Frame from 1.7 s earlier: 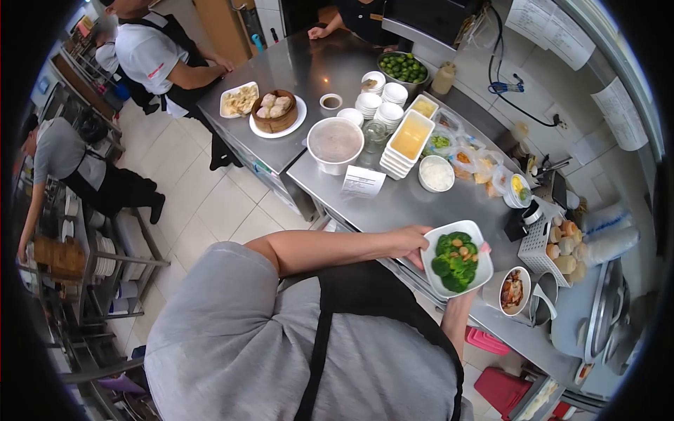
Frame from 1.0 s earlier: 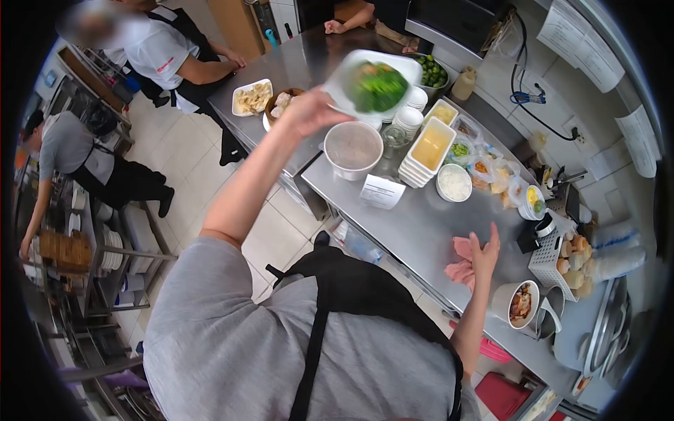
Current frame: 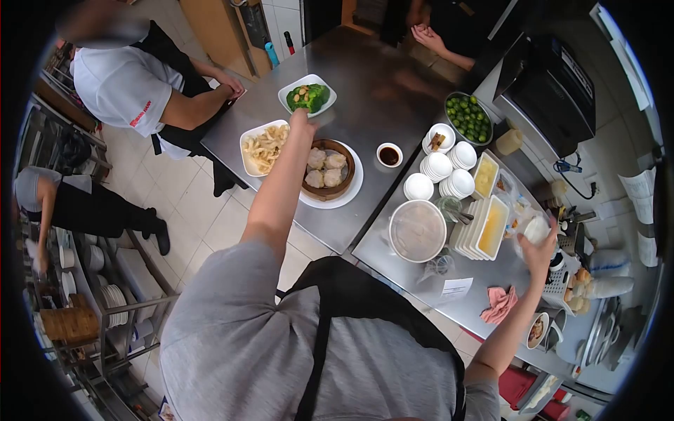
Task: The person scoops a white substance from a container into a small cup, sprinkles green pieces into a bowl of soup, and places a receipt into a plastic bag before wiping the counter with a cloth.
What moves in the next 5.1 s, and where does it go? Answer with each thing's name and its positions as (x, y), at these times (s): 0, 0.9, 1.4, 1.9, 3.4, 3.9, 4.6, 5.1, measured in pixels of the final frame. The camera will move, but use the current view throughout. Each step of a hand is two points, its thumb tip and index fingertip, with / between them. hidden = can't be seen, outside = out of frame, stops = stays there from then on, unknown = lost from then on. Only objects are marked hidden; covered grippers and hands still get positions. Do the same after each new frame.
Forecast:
white square dish of broccoli: (307, 97) (398, 96) stops
small white bowl of rice: (536, 229) (340, 119) (383, 155) (458, 229) stops
left hand: (304, 106)/(300, 104) (231, 182)/(233, 176) (460, 156)/(464, 147) (628, 231)/(628, 221) (647, 212)/(648, 208) (649, 216)/(648, 214) unknown
right hand: (521, 234)/(550, 214) (343, 114)/(354, 96) (547, 189)/(554, 196) (531, 302)/(537, 295) (499, 313)/(508, 306) stops

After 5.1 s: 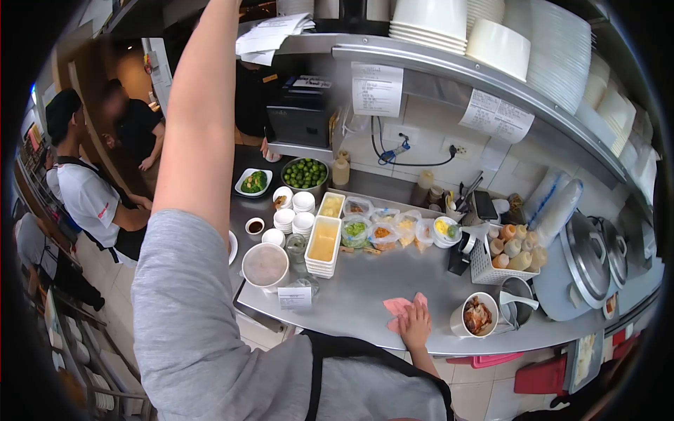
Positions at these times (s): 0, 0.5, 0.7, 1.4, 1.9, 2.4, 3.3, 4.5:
pink cloth: (402, 313) (389, 314) (384, 309) (382, 296) (427, 344) (484, 352) (456, 299) (456, 299)
white paper tub of roast meat: (476, 316) (476, 316) (476, 316) (476, 316) (476, 316) (471, 313) (385, 296) (386, 295)
left hand: outside (282, 19)/(276, 6) (228, 38)/(250, 23) (307, 251)/(312, 239) (429, 327)/(434, 323) (455, 303)/(461, 292) (365, 295)/(364, 284) (557, 29)/(552, 13)
right hand: (402, 315)/(409, 305) (387, 321)/(385, 312) (392, 311)/(390, 302) (386, 305)/(389, 288) (416, 347)/(419, 333) (505, 334)/(499, 341) (578, 9)/(576, 10) (565, 11)/(568, 13)

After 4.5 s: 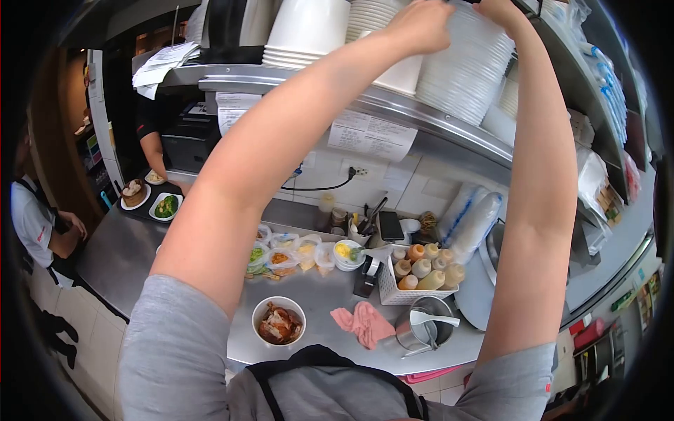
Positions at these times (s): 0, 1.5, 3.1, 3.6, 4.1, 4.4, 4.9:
clear round plastic lid: hidden hidden hidden hidden (334, 264) (284, 327) (273, 319)
left hand: (450, 27)/(449, 11) (471, 41)/(480, 17) unknown
right hand: (481, 14)/(486, 16) (514, 38)/(513, 28) unknown

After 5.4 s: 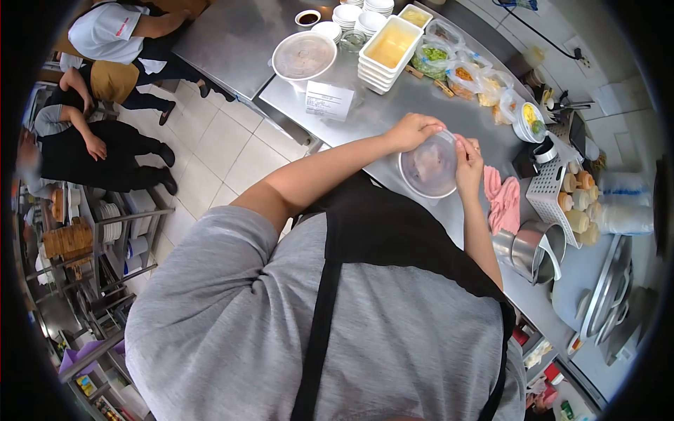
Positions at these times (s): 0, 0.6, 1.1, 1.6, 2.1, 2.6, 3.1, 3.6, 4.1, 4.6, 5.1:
white paper tub of roast meat: (431, 165) (431, 165) (431, 165) (431, 165) (431, 165) (431, 165) (431, 165) (449, 155) (449, 157) (458, 152) (458, 152)
clear round plastic lid: (432, 163) (431, 164) (456, 158) (459, 158) (459, 158) (459, 158) (459, 158) (450, 153) (449, 155) (462, 153) (462, 153)
strip of clear tape: hidden hidden hidden hidden hidden (505, 205) (457, 160) (449, 154) (449, 155) hidden hidden
left hand: (439, 125)/(443, 125) (440, 127)/(440, 130) (312, 108)/(288, 82) (352, 86)/(332, 48) (532, 173)/(531, 176) (527, 172)/(524, 162) (435, 105)/(428, 94) (435, 125)/(438, 126) (431, 129)/(432, 131) (311, 44)/(318, 45) (198, 41)/(205, 41)
right hand: (458, 140)/(455, 134) (456, 135)/(452, 134) (481, 144)/(480, 142) (508, 166)/(511, 161) (541, 158)/(539, 157) (498, 239)/(497, 235) (475, 210)/(479, 214) (459, 181)/(460, 168) (461, 179)/(462, 167) (476, 98)/(476, 96) (442, 87)/(448, 84)

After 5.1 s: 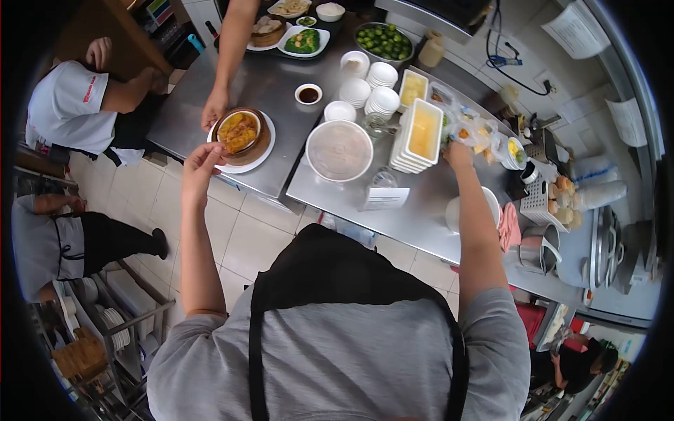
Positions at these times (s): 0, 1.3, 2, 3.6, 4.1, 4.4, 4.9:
small wooden clothespin: hidden (301, 75) (273, 106) hidden hidden (281, 76) (281, 76)
plate with bamboo steamer of yellow rolls: (241, 137) (243, 126) (237, 128) hidden (247, 95) stops
right hand: (447, 149)/(451, 145) (301, 64)/(306, 65) (278, 97)/(280, 99) (604, 163)/(609, 160) unknown

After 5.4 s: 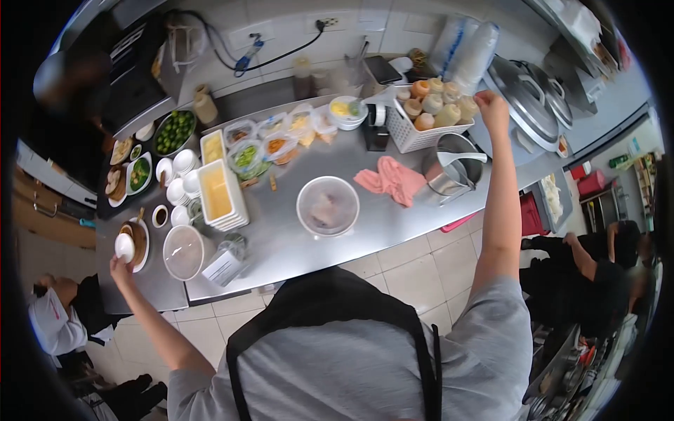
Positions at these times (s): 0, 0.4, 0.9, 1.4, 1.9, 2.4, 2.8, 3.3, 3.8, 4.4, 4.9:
small white sauce dish: (124, 247) (174, 171) (294, 140) (336, 110) (324, 108) (323, 112) (329, 102) (251, 117) (119, 209) (146, 192) hidden
squeeze bottle of brown sauce: hidden hidden (460, 93) (460, 48) (380, 93) (377, 94) (377, 102) (452, 70) hidden hidden hidden
left hand: (124, 252)/(120, 246) (152, 191)/(153, 179) (262, 150)/(263, 139) (313, 111)/(315, 106) (308, 104)/(311, 104) (307, 108)/(309, 108) (310, 101)/(314, 101) (220, 126)/(228, 124) (119, 213)/(123, 211) (149, 195)/(147, 194) (155, 179)/(152, 187)
right hand: (473, 96)/(475, 94) (474, 91)/(475, 84) (446, 102)/(448, 88) (449, 49)/(463, 31) (380, 105)/(362, 79) (379, 102)/(358, 80) (378, 118)/(378, 83) (444, 75)/(461, 56) (439, 95)/(457, 85) (459, 132)/(466, 127) (411, 177)/(414, 173)

